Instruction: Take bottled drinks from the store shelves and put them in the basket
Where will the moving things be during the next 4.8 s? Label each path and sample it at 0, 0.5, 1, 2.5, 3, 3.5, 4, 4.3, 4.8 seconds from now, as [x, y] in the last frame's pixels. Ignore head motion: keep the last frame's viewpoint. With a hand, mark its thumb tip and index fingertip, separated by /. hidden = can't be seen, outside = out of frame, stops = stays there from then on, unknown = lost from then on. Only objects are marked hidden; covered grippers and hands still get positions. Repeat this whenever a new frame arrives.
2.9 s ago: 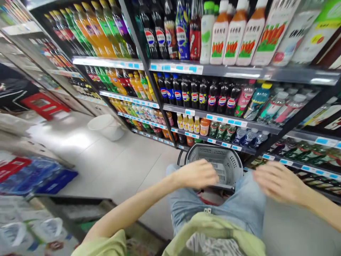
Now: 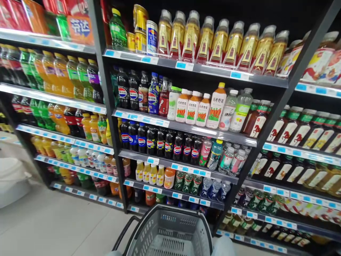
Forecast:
small carrot juice bottle with white cap: [203, 110] [203, 110] [205, 111] outside outside outside outside outside outside

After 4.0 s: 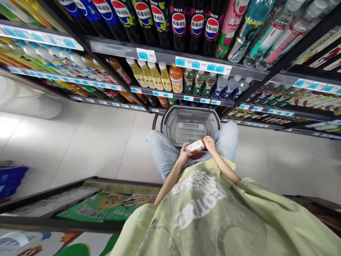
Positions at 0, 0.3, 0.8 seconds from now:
small carrot juice bottle with white cap: [196, 146] [196, 143] [205, 135]
left hand: [191, 151]/[189, 144] [187, 143]/[188, 143] [196, 149]/[195, 148]
right hand: [204, 139]/[204, 140] [201, 138]/[203, 139] [204, 133]/[205, 132]

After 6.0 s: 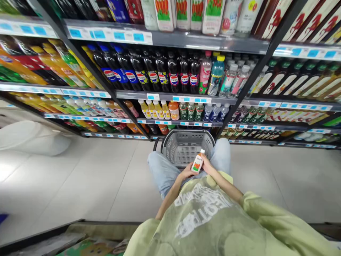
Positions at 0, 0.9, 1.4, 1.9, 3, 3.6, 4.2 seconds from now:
small carrot juice bottle with white cap: [198, 162] [199, 161] [199, 159] [200, 161] [200, 161] [200, 153] [196, 160]
right hand: [200, 152]/[201, 156] [203, 153]/[204, 154] [205, 152]/[203, 152] [205, 153]/[204, 152] [204, 152]/[204, 154] [201, 152]/[203, 152] [197, 160]/[196, 160]

